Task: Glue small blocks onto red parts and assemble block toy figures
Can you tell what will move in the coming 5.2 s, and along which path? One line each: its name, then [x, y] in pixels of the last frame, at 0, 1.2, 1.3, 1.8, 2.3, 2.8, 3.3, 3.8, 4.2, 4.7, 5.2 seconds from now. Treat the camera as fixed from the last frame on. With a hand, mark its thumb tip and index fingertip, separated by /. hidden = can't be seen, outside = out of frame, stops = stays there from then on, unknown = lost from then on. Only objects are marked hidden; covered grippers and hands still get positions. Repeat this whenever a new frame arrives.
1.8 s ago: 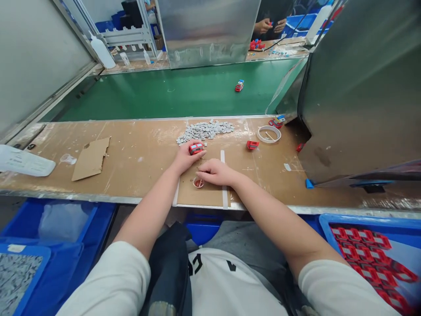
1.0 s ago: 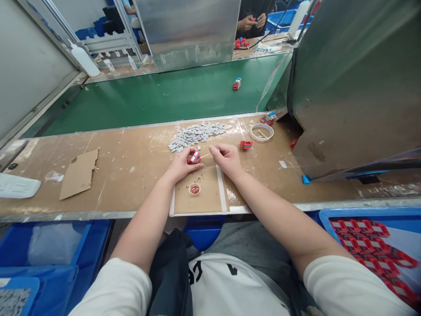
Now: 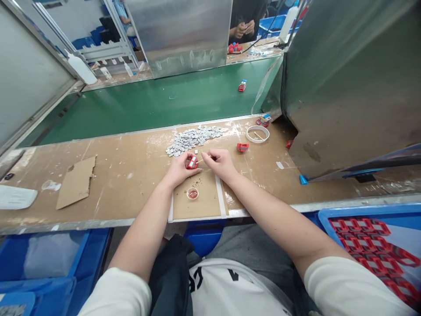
red toy car body: [192, 162] [179, 156] [180, 155] [183, 155] [183, 155] [186, 158] [183, 156] [184, 155] [177, 155] [176, 151] [182, 156]
thin glue applicator stick: [200, 162] hidden hidden [195, 190] [195, 190] [195, 190] [195, 190] [195, 190] [195, 190] [191, 191] [188, 173]
small gray block: [196, 152] [194, 152] [194, 150] [187, 155] [187, 154] [191, 158] hidden hidden hidden hidden hidden
left hand: [204, 171]/[195, 161] [192, 158]/[184, 149] [191, 158]/[185, 149] [190, 159]/[186, 150] [188, 159]/[185, 151] [190, 161]/[188, 153] [186, 160]/[185, 151] [186, 160]/[185, 152] [176, 146]/[181, 148] [174, 143]/[177, 145] [184, 159]/[185, 153]
right hand: [201, 153]/[216, 163] [194, 150]/[199, 149] [194, 149]/[196, 150] [190, 155]/[187, 156] [190, 156]/[187, 157] [190, 157]/[192, 156] [188, 155]/[193, 161] [187, 158]/[191, 162] [187, 162]/[200, 170] [190, 190]/[201, 191] [187, 180]/[202, 181]

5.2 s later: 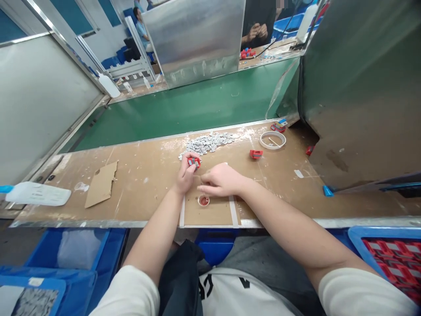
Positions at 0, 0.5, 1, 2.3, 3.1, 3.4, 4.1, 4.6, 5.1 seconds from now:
red toy car body: [194, 162] [198, 163] [195, 162] [197, 160] [202, 165] stops
thin glue applicator stick: [199, 179] hidden hidden [206, 193] [209, 161] stops
left hand: [195, 165]/[196, 159] [199, 168]/[201, 156] [197, 167]/[197, 157] [206, 168]/[200, 154] [211, 174]/[207, 159] stops
right hand: [199, 186]/[213, 187] [202, 167]/[205, 170] [202, 168]/[209, 173] [203, 184]/[217, 186] [210, 153]/[223, 161] [209, 155]/[222, 162] [211, 152]/[223, 162] [210, 155]/[223, 162] [210, 156]/[222, 164]

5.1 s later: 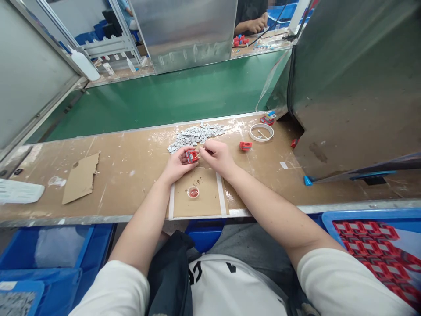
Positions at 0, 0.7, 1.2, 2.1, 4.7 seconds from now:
red toy car body: [191, 156] [191, 157] [184, 152] [177, 145] hidden
thin glue applicator stick: [198, 153] [197, 153] [196, 185] stops
left hand: [200, 164]/[195, 150] [200, 164]/[194, 151] [197, 159]/[187, 147] [190, 146]/[182, 140] unknown
right hand: [200, 148]/[212, 156] [198, 148]/[210, 156] [191, 182]/[208, 179] outside unknown

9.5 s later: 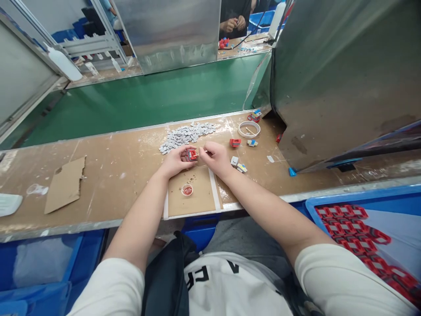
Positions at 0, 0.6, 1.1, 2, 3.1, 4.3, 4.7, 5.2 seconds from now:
red toy car body: [190, 154] [190, 154] [190, 156] [189, 155] [185, 150] [183, 152] [168, 141] [172, 144]
thin glue applicator stick: [198, 154] [198, 154] [198, 152] [198, 155] [188, 189] stops
white, blue and yellow block piece: [234, 161] [234, 161] [234, 161] [234, 161] [234, 161] hidden [191, 150] [196, 147]
left hand: [198, 164]/[196, 150] [199, 164]/[196, 151] [198, 165]/[197, 151] [199, 163]/[196, 150] [195, 156]/[190, 144] [192, 159]/[190, 145] [180, 142]/[172, 134] [184, 146]/[176, 136]
right hand: [200, 149]/[210, 157] [200, 150]/[211, 158] [200, 145]/[211, 155] [200, 148]/[212, 156] [186, 187]/[202, 186] [195, 156]/[194, 154] [193, 155]/[187, 148] [192, 152]/[192, 147]

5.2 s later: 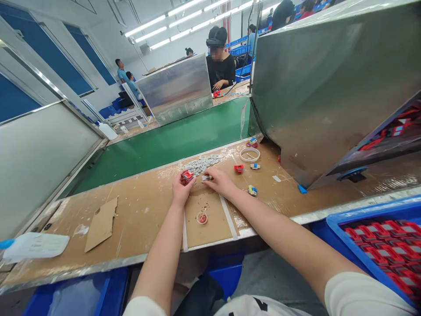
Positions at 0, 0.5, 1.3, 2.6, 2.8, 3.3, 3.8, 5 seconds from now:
red toy car body: [186, 177] [191, 180] [202, 186] [198, 184] [198, 188] [199, 193] stops
white, blue and yellow block piece: [206, 177] [207, 177] [203, 183] [196, 178] [196, 181] [199, 185] [201, 185] [197, 188]
left hand: [196, 178]/[189, 170] [200, 182]/[193, 172] [208, 191]/[204, 179] [200, 186]/[197, 180] [200, 191]/[193, 189] [200, 196]/[193, 194] [202, 194]/[195, 194] [204, 198]/[195, 194]
right hand: [203, 182]/[203, 178] [201, 182]/[201, 176] [205, 181]/[198, 170] [200, 188]/[197, 179] [198, 193]/[196, 183] [197, 199]/[204, 192] [198, 199]/[207, 193] [200, 201]/[206, 194]

